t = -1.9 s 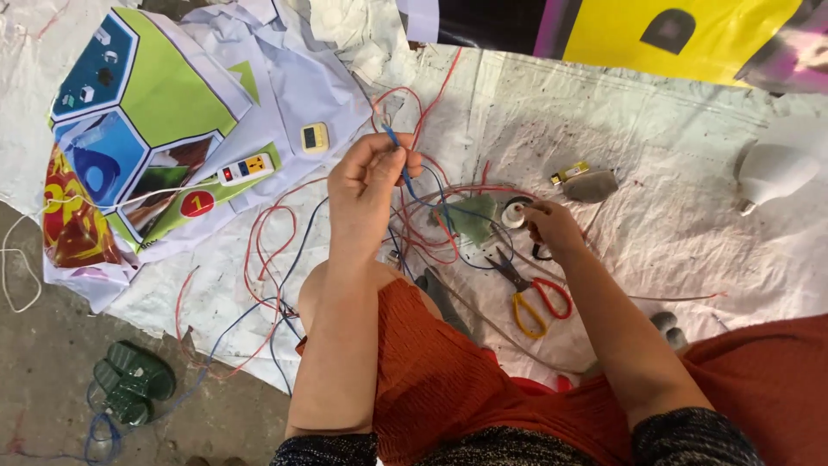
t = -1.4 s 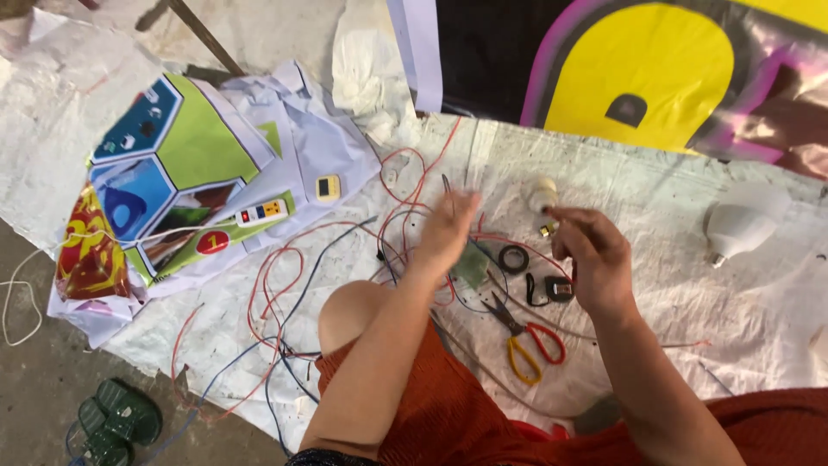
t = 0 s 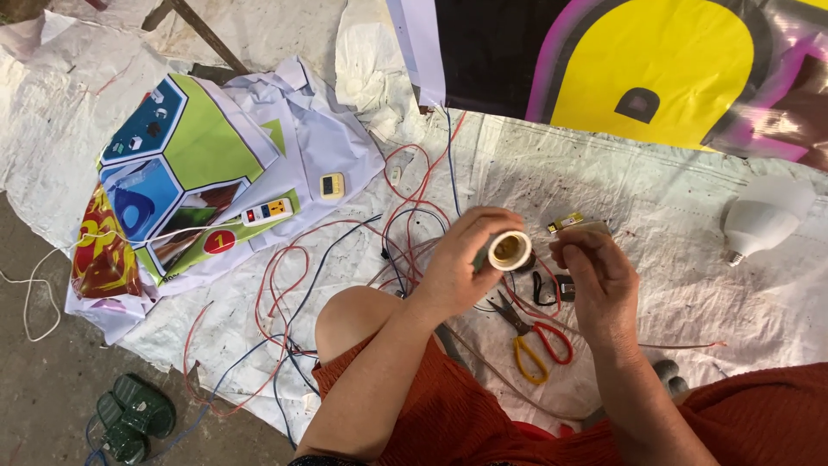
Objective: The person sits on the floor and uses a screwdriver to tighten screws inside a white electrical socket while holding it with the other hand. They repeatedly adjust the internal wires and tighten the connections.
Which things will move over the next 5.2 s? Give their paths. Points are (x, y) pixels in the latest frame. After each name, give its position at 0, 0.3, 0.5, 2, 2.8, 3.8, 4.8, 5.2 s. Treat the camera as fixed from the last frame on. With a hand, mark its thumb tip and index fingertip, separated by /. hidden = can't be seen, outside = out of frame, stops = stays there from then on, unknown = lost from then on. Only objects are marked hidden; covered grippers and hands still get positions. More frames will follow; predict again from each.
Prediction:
white bulb socket with red lead: (511, 251) (482, 230) (477, 229) (297, 211) (276, 213) (219, 260) (248, 191) (319, 204)
blue and orange screwdriver: hidden hidden hidden hidden hidden hidden (751, 304) (740, 394)
left hand: (506, 252)/(519, 224) (480, 229)/(499, 202) (478, 226)/(495, 201) (280, 204)/(309, 199) (252, 209)/(289, 195) (219, 248)/(232, 237) (245, 180)/(266, 182) (314, 189)/(338, 198)
right hand: (567, 247)/(562, 237) (548, 257)/(544, 248) (542, 258)/(538, 250) (552, 328)/(562, 314) (535, 349)/(546, 344) (502, 361)/(501, 354) (740, 410)/(758, 390) (774, 438)/(780, 416)

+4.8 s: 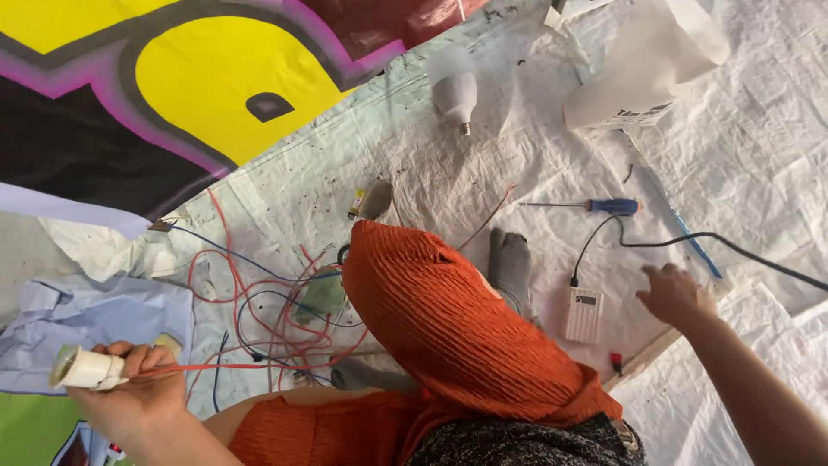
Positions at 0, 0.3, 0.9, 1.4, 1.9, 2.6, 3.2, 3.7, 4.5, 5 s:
white bulb socket with red lead: (85, 369) (178, 338) (195, 323) (223, 320) (294, 331) (313, 328) (307, 321) (301, 329) (319, 314) (317, 316)
blue and orange screwdriver: (595, 206) (639, 277) (643, 347) outside (410, 337) (466, 333) (457, 356) (493, 321) (385, 385) (460, 343)
left hand: (72, 364)/(93, 354) (161, 329)/(185, 325) (168, 310)/(207, 310) (178, 314)/(235, 312) (249, 321)/(293, 319) (288, 302)/(309, 308) (275, 298)/(296, 301) (276, 301)/(292, 310) (296, 290)/(309, 296) (295, 291)/(307, 297)
right hand: (636, 293)/(640, 268) (682, 296)/(678, 275) unknown

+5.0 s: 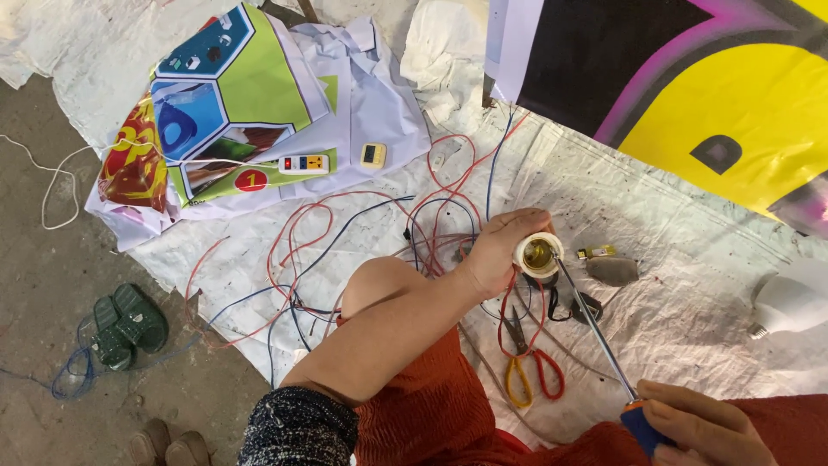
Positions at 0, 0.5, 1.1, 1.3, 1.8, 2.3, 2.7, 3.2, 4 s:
left hand: (541, 216)/(548, 231) (544, 221)/(553, 235) (549, 223)/(554, 239) (549, 224)/(554, 238) (548, 226)/(554, 240) (552, 228)/(557, 242) (552, 227)/(559, 237) (552, 226)/(555, 246) (549, 228)/(554, 247)
right hand: (657, 455)/(647, 419) (653, 454)/(641, 417) (632, 459)/(628, 416) (640, 456)/(631, 416) (651, 454)/(637, 419) (652, 449)/(637, 416) (646, 455)/(633, 419) (645, 446)/(631, 405) (667, 456)/(648, 419)

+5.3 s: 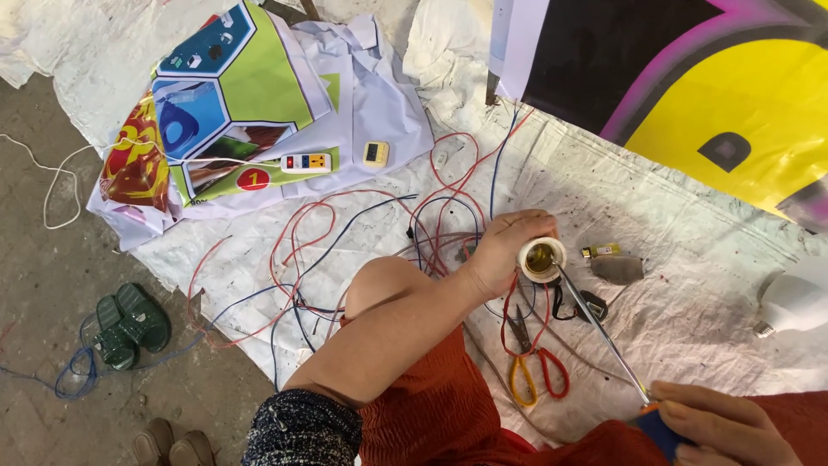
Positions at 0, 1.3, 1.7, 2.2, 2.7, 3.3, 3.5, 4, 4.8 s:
white bulb socket with red lead: (542, 259) (548, 268) (541, 266) (542, 265) (528, 278) (527, 297) (528, 302) (521, 286) (523, 279)
blue and orange screwdriver: (639, 392) (620, 390) (644, 393) (639, 390) (634, 403) (642, 403) (650, 401) (653, 410) (596, 409)
left hand: (546, 221)/(552, 235) (554, 230)/(557, 249) (544, 227)/(550, 246) (546, 225)/(552, 244) (560, 258)/(545, 286) (567, 270)/(554, 295) (569, 275)/(554, 299) (557, 258)/(543, 286) (555, 247)/(543, 277)
right hand: (688, 451)/(665, 421) outside/(662, 441) (700, 442)/(670, 416) (693, 441)/(668, 415) (683, 465)/(661, 427) outside/(707, 454) (717, 449)/(719, 447) (721, 444)/(685, 414) (634, 446)/(613, 420)

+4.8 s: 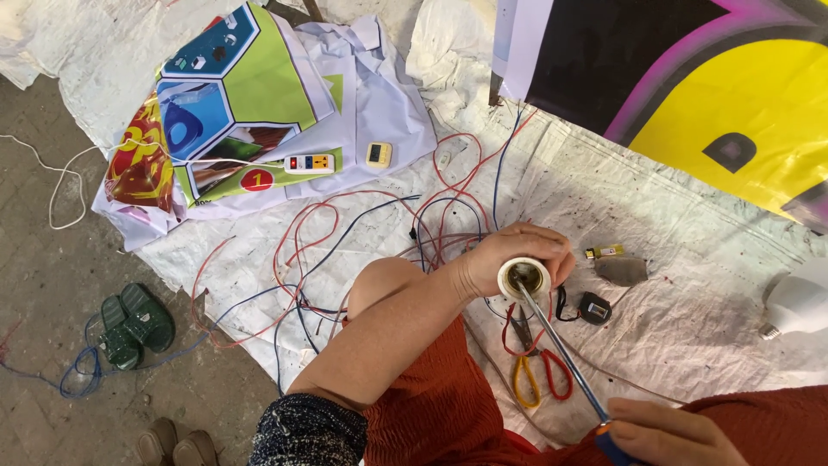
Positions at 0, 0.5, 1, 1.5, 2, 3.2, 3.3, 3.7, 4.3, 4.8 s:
blue and orange screwdriver: (598, 412) (591, 409) (612, 408) (606, 408) (630, 406) (626, 391) (624, 392) (642, 390) (643, 392) (660, 385)
left hand: (557, 247)/(545, 278) (550, 234)/(542, 262) (554, 239)/(551, 266) (555, 242)/(550, 268) (563, 260)/(548, 284) (562, 250)/(547, 275) (563, 250)/(548, 276) (561, 255)/(547, 282) (559, 277)/(548, 299) (562, 267)/(556, 288)
right hand: (635, 448)/(615, 422) (615, 463)/(609, 440) (647, 455)/(635, 428) (646, 460)/(621, 428) (685, 443)/(653, 409) outside/(674, 450) outside/(669, 449) outside/(695, 437) outside/(697, 439) (686, 459)/(718, 421)

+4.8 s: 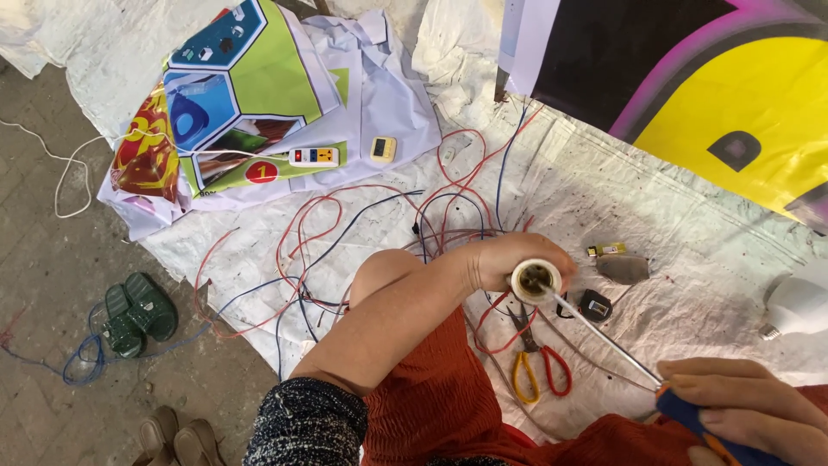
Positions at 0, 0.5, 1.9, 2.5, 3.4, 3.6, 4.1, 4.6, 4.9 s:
white bulb socket with red lead: (536, 281) (527, 279) (533, 272) (531, 288) (527, 307) (530, 288) (528, 277) (531, 281) (532, 284)
blue and orange screwdriver: (660, 386) (644, 380) (650, 384) (654, 384) (633, 405) (649, 389) (636, 386) (627, 398) (637, 401)
left hand: (565, 266)/(558, 287) (562, 260)/(552, 281) (562, 247)/(552, 270) (563, 265)/(557, 282) (562, 299)/(551, 314) (564, 278)/(552, 294) (559, 257)/(546, 278) stops
right hand: (684, 459)/(718, 422) (671, 448)/(705, 414) (673, 458)/(708, 428) (679, 452)/(718, 418) outside/(682, 452) outside/(707, 429) outside/(689, 428) outside/(671, 450) outside/(685, 455)

